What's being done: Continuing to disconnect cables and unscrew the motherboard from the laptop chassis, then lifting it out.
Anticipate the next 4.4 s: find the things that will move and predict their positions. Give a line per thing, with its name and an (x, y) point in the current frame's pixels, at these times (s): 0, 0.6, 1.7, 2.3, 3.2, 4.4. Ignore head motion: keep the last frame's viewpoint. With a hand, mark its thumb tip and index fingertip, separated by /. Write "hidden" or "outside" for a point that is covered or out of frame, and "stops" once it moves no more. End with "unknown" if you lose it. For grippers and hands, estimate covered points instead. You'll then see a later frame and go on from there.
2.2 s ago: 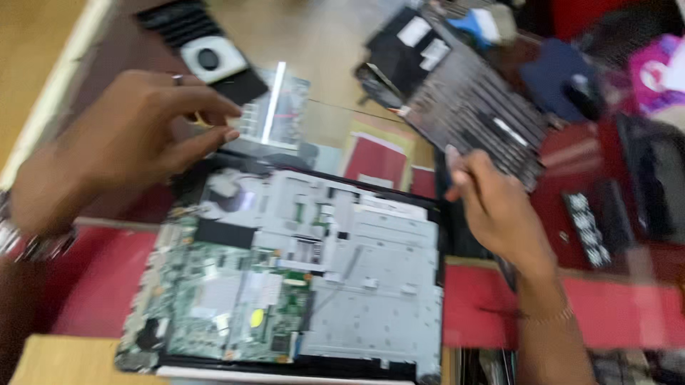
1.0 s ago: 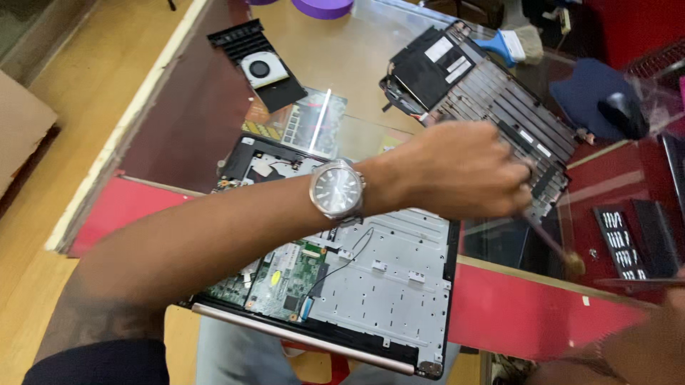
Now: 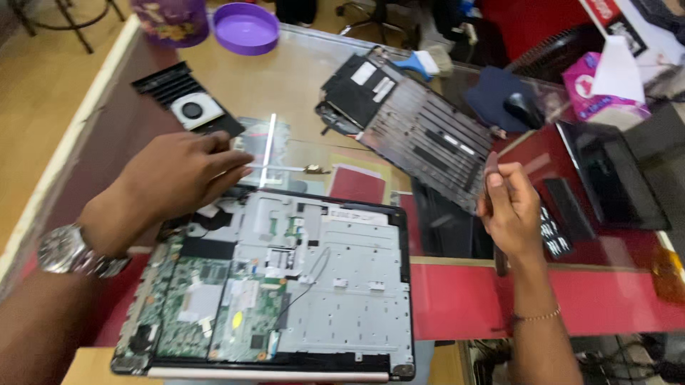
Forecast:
blue-handled screwdriver: (260, 167) (247, 177) (274, 190) (276, 188) (275, 194) (285, 192)
metal table knife: (496, 214) (557, 222) (553, 222) (484, 224) (429, 225) (436, 235)
left hand: (248, 172)/(250, 159) (234, 179)/(243, 167) (264, 189)/(275, 176) (263, 187)/(274, 178) (264, 192)/(274, 186) (256, 201)/(260, 187)
right hand: (494, 176)/(486, 183) (628, 175)/(602, 181) (609, 175)/(585, 189) (489, 166)/(477, 173) (405, 203)/(407, 197) (352, 208)/(356, 210)

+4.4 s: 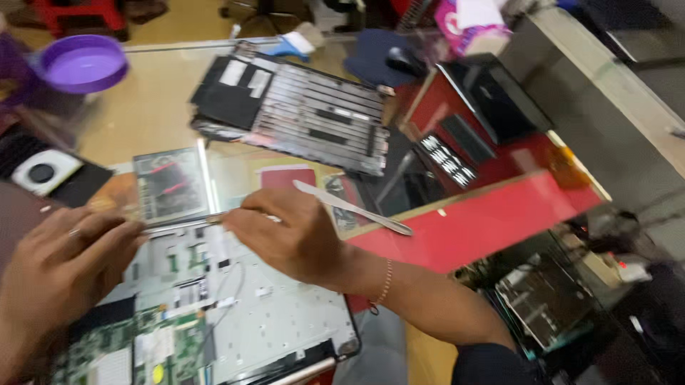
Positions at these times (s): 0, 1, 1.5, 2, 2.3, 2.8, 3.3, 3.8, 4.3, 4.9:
blue-handled screwdriver: (155, 226) (297, 194) (412, 210) (321, 184) (356, 194) (315, 197) (309, 208) (302, 216) (276, 205) (258, 309)
right hand: (224, 218)/(226, 219) (358, 184)/(367, 191) (443, 209)/(450, 217) (466, 203)/(469, 210) (449, 192)/(457, 192) (435, 174)/(436, 177) (427, 189)/(434, 183) (441, 172)/(448, 169) (429, 183)/(428, 177) (431, 177)/(428, 169)

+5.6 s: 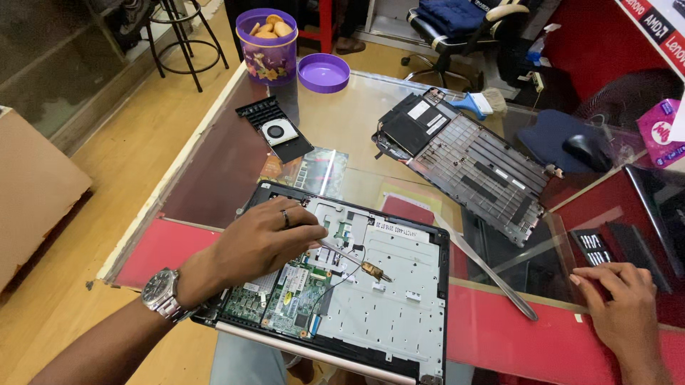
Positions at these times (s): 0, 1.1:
right hand: (577, 280)/(577, 272) (656, 283)/(651, 273)

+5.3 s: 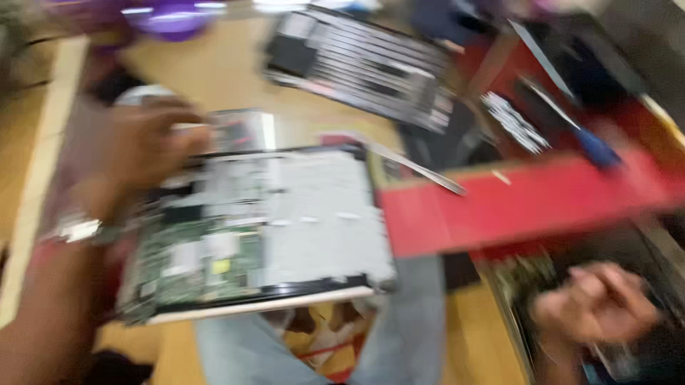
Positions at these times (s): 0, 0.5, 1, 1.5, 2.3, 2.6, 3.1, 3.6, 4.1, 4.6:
left hand: (201, 130)/(197, 118) (138, 140)/(135, 141) (81, 99)/(82, 98) (80, 96)/(85, 90) (90, 95)/(85, 94) (82, 99)/(78, 86) (86, 101)/(81, 85) (81, 103)/(83, 88) (79, 104)/(79, 88) (90, 101)/(85, 87)
right hand: (604, 280)/(614, 284) (335, 136)/(328, 114) (134, 207)/(129, 198) (113, 207)/(115, 206) (123, 210)/(112, 206) (107, 208)/(107, 209) (96, 208)/(98, 206) (112, 210)/(115, 207) (117, 202)/(115, 201) (112, 208)/(112, 205)

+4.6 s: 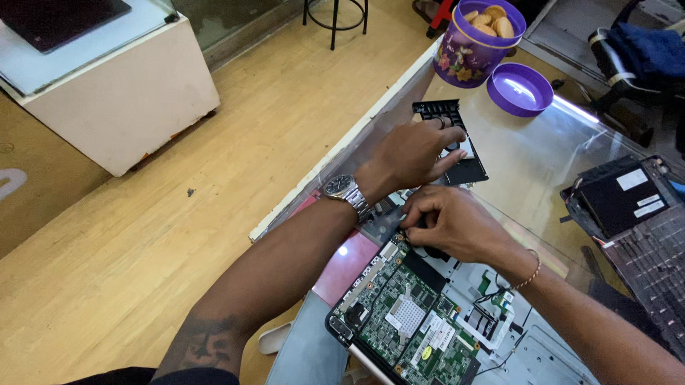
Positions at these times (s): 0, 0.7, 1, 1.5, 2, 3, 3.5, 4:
left hand: (464, 153)/(464, 138) (467, 156)/(468, 149) (381, 256)/(384, 245) (397, 270)/(392, 240) (397, 253)/(389, 235) (392, 257)/(385, 241) (391, 258)/(386, 244) (398, 259)/(386, 237)
right hand: (404, 234)/(402, 229) (477, 264)/(470, 245) (503, 305)/(496, 280) (589, 331)/(591, 312) (582, 333)/(583, 317) (580, 333)/(582, 317) (579, 317)/(581, 302) (413, 237)/(406, 229)

